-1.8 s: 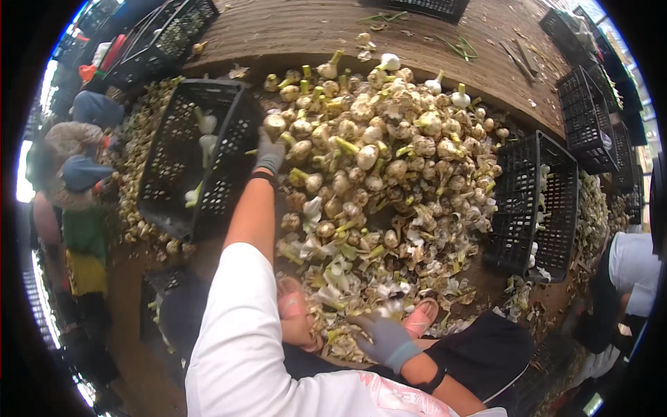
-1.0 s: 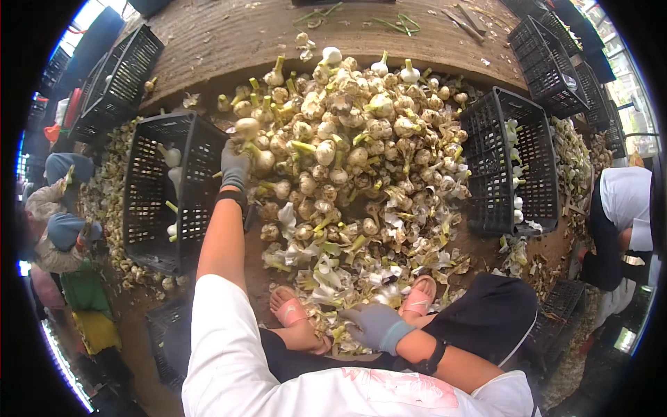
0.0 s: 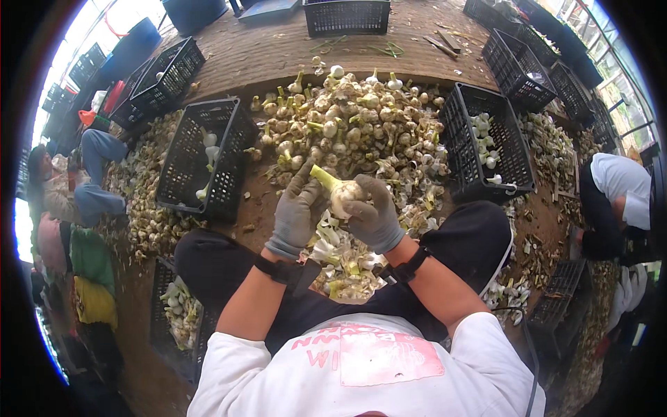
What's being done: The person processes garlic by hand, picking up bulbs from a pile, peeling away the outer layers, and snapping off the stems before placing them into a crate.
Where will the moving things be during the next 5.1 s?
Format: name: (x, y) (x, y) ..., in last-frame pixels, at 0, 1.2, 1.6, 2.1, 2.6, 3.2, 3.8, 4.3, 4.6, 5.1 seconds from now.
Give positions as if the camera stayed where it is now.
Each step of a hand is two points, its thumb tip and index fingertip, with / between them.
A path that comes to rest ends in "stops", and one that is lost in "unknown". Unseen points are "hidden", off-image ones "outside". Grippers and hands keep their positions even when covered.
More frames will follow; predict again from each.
large garlic bulb with green stem: (344, 196) (366, 231) (359, 211) (355, 197) (273, 165) (197, 185) stops
large garlic bulb with short green stem: (285, 149) (285, 149) (285, 149) (285, 149) (285, 149) (285, 149) (282, 155) (353, 188) (351, 195) (349, 201)
left hand: (308, 176)/(309, 159) (314, 199)/(316, 188) (319, 217)/(317, 193) (339, 212)/(338, 199) (243, 181)/(253, 179) (237, 173)/(225, 152) (281, 153)/(277, 148) (325, 165)/(332, 162) (330, 171)/(336, 162) (319, 191)/(318, 167)
right hand: (341, 206)/(341, 202) (358, 195)/(326, 196) (359, 198)/(351, 170) (367, 175)/(363, 166) (353, 222)/(350, 207) (342, 265)/(335, 251) (340, 266)/(333, 254) (343, 189)/(354, 171) (347, 203)/(351, 178) (337, 214)/(347, 186)

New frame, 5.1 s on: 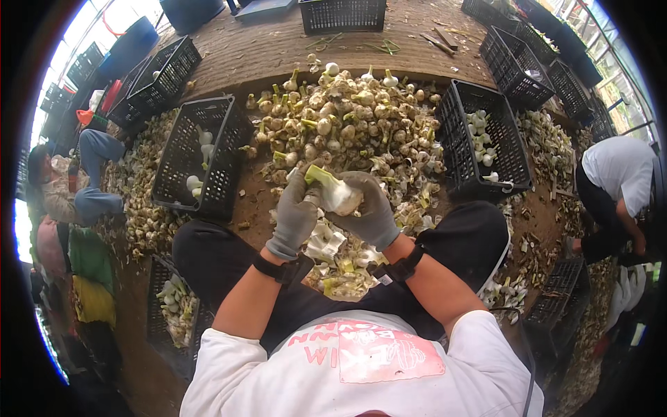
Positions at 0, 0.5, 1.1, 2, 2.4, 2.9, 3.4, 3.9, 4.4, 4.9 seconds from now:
large garlic bulb with short green stem: (342, 197) (353, 196) (348, 194) (343, 190) (318, 171) (337, 184) (303, 166) (180, 130) hidden hidden
garlic bulb with pale green stem: hidden hidden hidden hidden hidden hidden hidden hidden (273, 182) (340, 191)
left hand: (311, 186)/(311, 163) (326, 208)/(337, 201) (326, 221)/(322, 191) (317, 198)/(316, 185) (295, 186)/(309, 175) (315, 195)/(320, 192) (280, 178)/(291, 171) (191, 150)/(181, 142) (278, 198)/(274, 193) (319, 180)/(323, 174)
right hand: (329, 209)/(339, 181) (360, 170)/(336, 172) (351, 182)/(346, 167) (352, 180)/(345, 181) (369, 191)/(358, 169) (342, 198)/(348, 178) (376, 185)/(370, 185) (333, 249)/(319, 239) (326, 255)/(320, 247) (334, 195)/(340, 180)

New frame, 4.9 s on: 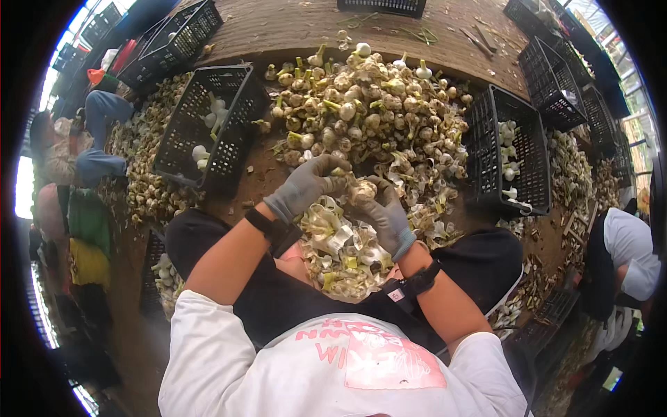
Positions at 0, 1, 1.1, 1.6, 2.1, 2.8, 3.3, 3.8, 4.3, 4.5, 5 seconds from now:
garlic bulb with pale green stem: (361, 192) (363, 203) (364, 202) (376, 201) (378, 247) (370, 191) (368, 200) (345, 179) (353, 192) (343, 181) (438, 188)
left hand: (340, 177)/(344, 170) (332, 184)/(337, 161) (334, 184)/(337, 159) (350, 213)/(367, 209) (323, 193)/(328, 184) (343, 198)/(342, 188) (338, 197)/(339, 186) (316, 178)/(329, 178) (323, 180)/(339, 177) (317, 181)/(335, 174) (295, 174)/(285, 165)
right hand: (353, 196)/(361, 179) (357, 208)/(359, 204) (356, 208)/(361, 202) (385, 178)/(363, 177) (386, 208)/(344, 188) (393, 177)/(396, 157) (381, 193)/(382, 196) (359, 214)/(362, 199) (394, 189)/(382, 200) (369, 199)/(368, 189) (448, 170)/(442, 165)

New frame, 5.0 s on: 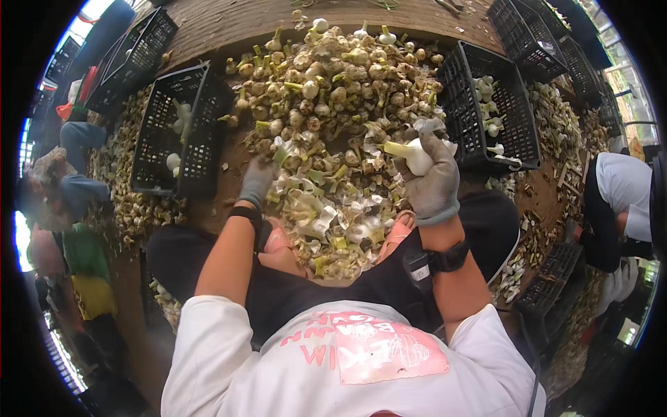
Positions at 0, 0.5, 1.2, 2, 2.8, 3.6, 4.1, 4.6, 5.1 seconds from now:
garlic bulb with pale green stem: (419, 156) (446, 172) (429, 174) hidden hidden hidden hidden hidden hidden
garlic bulb with long green stem: hidden (307, 153) (307, 158) (353, 194) (284, 234) (243, 309) (308, 214) (453, 230) (456, 234)
left hand: (278, 160)/(267, 153) (354, 247)/(360, 223) (288, 186)/(281, 175) (312, 155)/(318, 132) (309, 162)/(311, 140) (307, 174)/(313, 157) (326, 191)/(329, 164) (312, 181)/(310, 168) (306, 177)/(306, 165)
right hand: (428, 136)/(421, 131) (452, 153)/(443, 143) (426, 156)/(425, 148) (341, 171)/(347, 137) (333, 182)/(340, 157) (326, 219)/(319, 237) (358, 155)/(345, 165) (329, 171)/(342, 165) (333, 169)/(342, 164)

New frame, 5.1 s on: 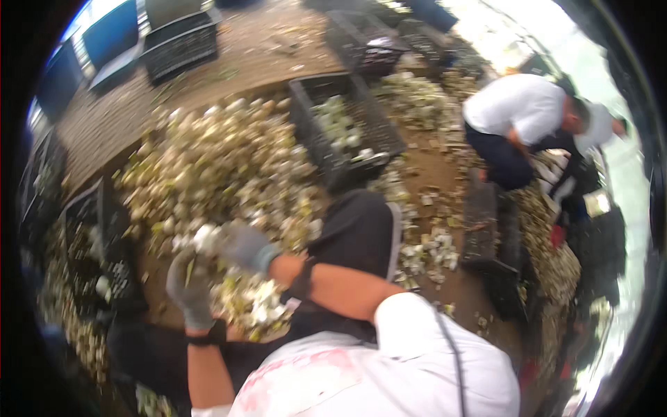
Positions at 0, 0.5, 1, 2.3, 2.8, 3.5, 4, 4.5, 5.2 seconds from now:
garlic bulb with long green stem: (207, 240) (210, 235) (211, 237) (298, 186) hidden hidden hidden hidden hidden
small garlic bulb with stem: hidden hidden hidden hidden hidden (288, 211) (255, 219) (230, 238) (237, 227)
left hand: (192, 259)/(188, 248) (197, 256)/(192, 248) (198, 255)/(194, 249) (210, 254)/(190, 235) (182, 242)/(161, 230) (184, 253)/(170, 241) (225, 250)/(211, 227) (203, 248)/(200, 234) (220, 238)/(208, 212)
right hand: (210, 242)/(218, 234) (219, 245)/(223, 234) (221, 238)/(223, 234) (283, 164)/(271, 162) (274, 214)/(288, 209) (280, 220)/(295, 211) (243, 221)/(253, 209) (226, 248)/(225, 229) (241, 244)/(233, 244)

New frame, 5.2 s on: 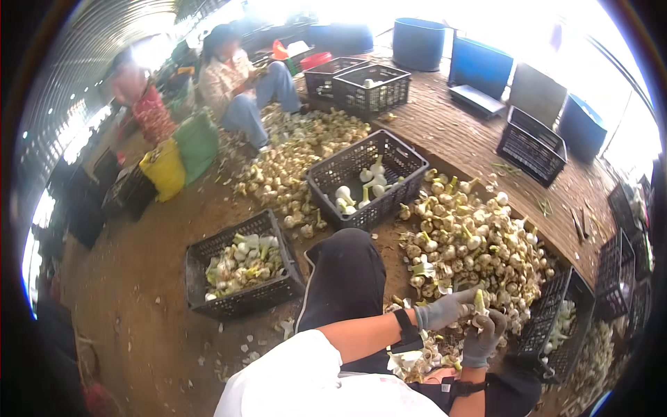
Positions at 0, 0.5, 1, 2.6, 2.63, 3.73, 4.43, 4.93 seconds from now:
small garlic bulb with stem: (480, 313) (475, 309) (483, 313) (475, 303) (475, 303) (465, 282) (458, 292) (461, 302)
left hand: (469, 305)/(478, 285) (459, 303)/(467, 287) (457, 323)/(470, 315) (459, 302)/(463, 295) (458, 301)/(462, 294) (442, 283)/(448, 275) (444, 286)/(443, 283) (446, 289)/(448, 289)
right hand: (466, 321)/(470, 317) (462, 319)/(471, 310) (487, 309)/(478, 300) (483, 305)/(481, 294) (483, 305)/(482, 294) (469, 311)/(469, 299) (460, 310)/(463, 302) (469, 309)/(466, 307)

